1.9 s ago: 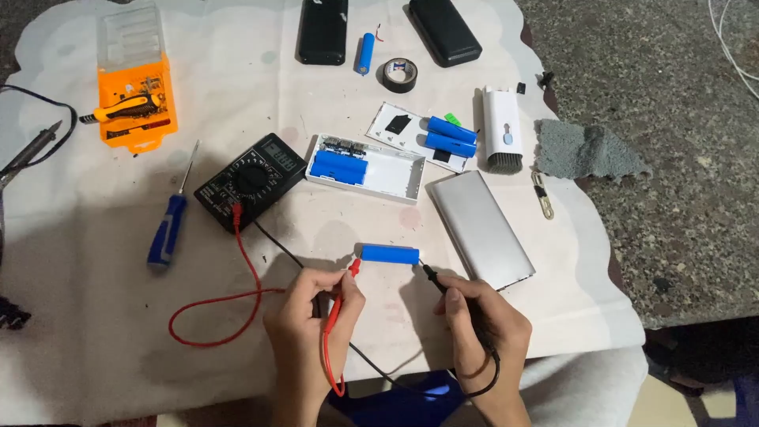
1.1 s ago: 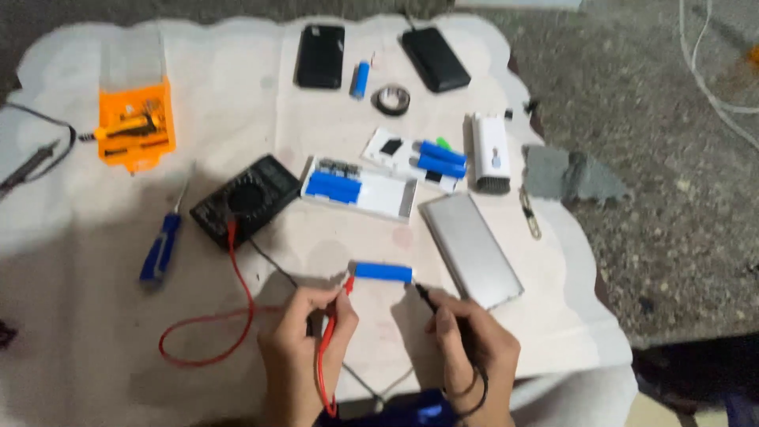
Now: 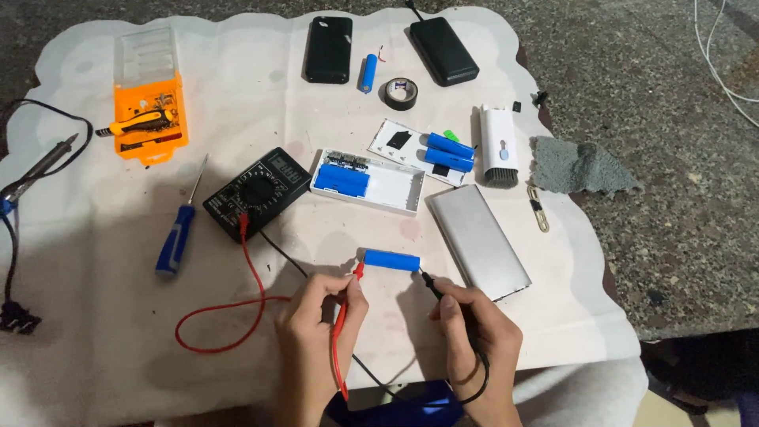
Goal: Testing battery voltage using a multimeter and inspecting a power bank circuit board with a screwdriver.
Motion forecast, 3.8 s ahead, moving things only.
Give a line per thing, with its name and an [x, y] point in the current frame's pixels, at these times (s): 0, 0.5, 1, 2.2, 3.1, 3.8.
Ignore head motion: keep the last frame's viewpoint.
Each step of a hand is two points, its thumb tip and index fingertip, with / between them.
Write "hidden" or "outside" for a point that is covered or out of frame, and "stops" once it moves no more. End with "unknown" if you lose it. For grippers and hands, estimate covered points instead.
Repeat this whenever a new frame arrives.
red multimeter probe: [346, 298] [347, 301] [347, 299] [313, 286] [329, 278] [330, 280]
black multimeter probe: [451, 304] [452, 306] [451, 303] [401, 166] [493, 165] [469, 152]
blue cylindrical battery: [393, 261] [393, 261] [393, 261] [389, 174] stops
left hand: [353, 283]/[347, 290] [353, 286]/[349, 293] [349, 283]/[348, 292] [327, 278]/[321, 268] [343, 281]/[331, 259] [345, 280]/[336, 261]
right hand: [450, 298]/[433, 289] [454, 302]/[433, 289] [452, 297]/[433, 289] [392, 182]/[379, 169] [495, 187]/[472, 168] [461, 160]/[455, 153]

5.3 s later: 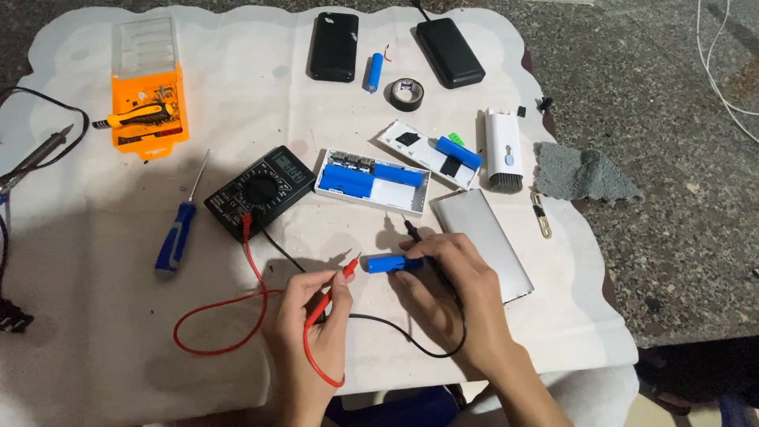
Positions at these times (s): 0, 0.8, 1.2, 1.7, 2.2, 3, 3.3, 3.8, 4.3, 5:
red multimeter probe: [331, 293] [324, 289] [263, 310] [294, 326] [324, 308] [344, 310] stops
black multimeter probe: [428, 254] [462, 302] [472, 310] [474, 312] [464, 307] [457, 303] stops
left hand: [342, 282]/[339, 276] [342, 274]/[332, 264] [290, 277]/[278, 277] [324, 307]/[324, 293] [344, 291]/[340, 281] [363, 294]/[356, 286] stops
right hand: [402, 275]/[406, 258] [454, 299]/[443, 275] [469, 295]/[445, 282] [466, 303]/[458, 274] [446, 296]/[446, 278] [444, 288]/[436, 278] [443, 289]/[435, 279] stops

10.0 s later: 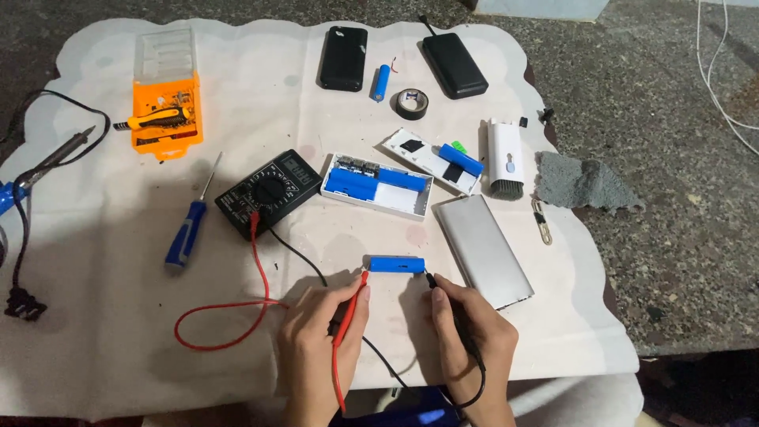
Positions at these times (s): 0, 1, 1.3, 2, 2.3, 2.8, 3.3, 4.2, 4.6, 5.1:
left hand: [367, 292]/[362, 284] [358, 287]/[351, 278] [360, 290]/[357, 287] [363, 289]/[356, 286] [363, 291]/[358, 285] [353, 291]/[346, 281] [355, 291]/[346, 279] [367, 290]/[362, 283] [364, 290]/[358, 279] [358, 289]/[354, 275]

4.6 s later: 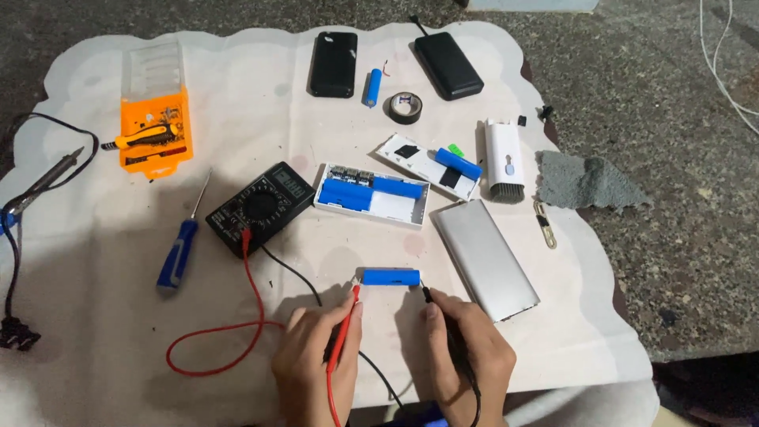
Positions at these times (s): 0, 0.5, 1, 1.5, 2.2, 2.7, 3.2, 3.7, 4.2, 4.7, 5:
red multimeter probe: [344, 327] [343, 325] [340, 325] [341, 323] [347, 324] [346, 331] [349, 327] [336, 325] [326, 326] [320, 325] [312, 322]
black multimeter probe: [447, 324] [459, 323] [457, 323] [458, 320] [447, 319] [446, 329] [449, 326] [407, 286] [441, 271] [399, 279] [370, 284]
blue cylindrical battery: [391, 278] [391, 278] [391, 278] [391, 278] [391, 278] [391, 278] [391, 278] [386, 279] [401, 259] [350, 245] [355, 264]
left hand: [361, 308]/[354, 298] [355, 307]/[351, 292] [352, 305]/[345, 287] [354, 307]/[346, 285] [357, 306]/[357, 286] [358, 311]/[359, 291] [360, 311]/[358, 290] [345, 304]/[342, 287] [335, 309]/[328, 289] [327, 307]/[320, 287] [322, 304]/[320, 286]
right hand: [434, 312]/[430, 295] [448, 309]/[443, 292] [444, 309]/[439, 295] [446, 308]/[441, 292] [433, 309]/[425, 293] [431, 313]/[422, 293] [436, 313]/[424, 293] [379, 289]/[374, 270] [402, 273]/[413, 261] [376, 275]/[366, 264] [346, 282]/[340, 276]

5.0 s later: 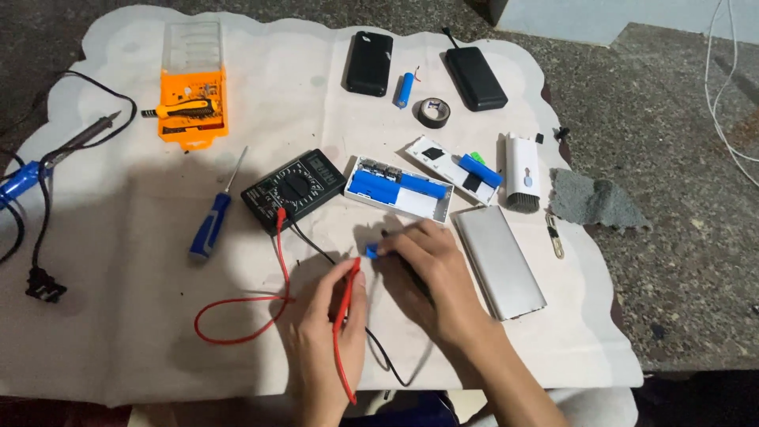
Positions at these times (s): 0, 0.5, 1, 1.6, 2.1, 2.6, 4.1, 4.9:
red multimeter probe: [346, 295] [350, 304] [355, 297] [354, 302] [354, 312] [356, 320] [360, 312] [359, 312]
black multimeter probe: [406, 264] [470, 302] [460, 287] [462, 291] stops
blue cylindrical battery: [387, 248] [394, 263] [403, 257] [405, 260] stops
left hand: [357, 280]/[356, 263] [361, 285]/[358, 269] [364, 279]/[365, 266] [365, 288]/[366, 271] [365, 291]/[366, 273] [367, 295]/[368, 283] [374, 293]/[373, 268] [373, 292]/[371, 269]
right hand: [384, 260]/[378, 254] [457, 282]/[471, 246] [443, 271]/[432, 253] [447, 273]/[432, 253] [443, 276]/[431, 255] stops

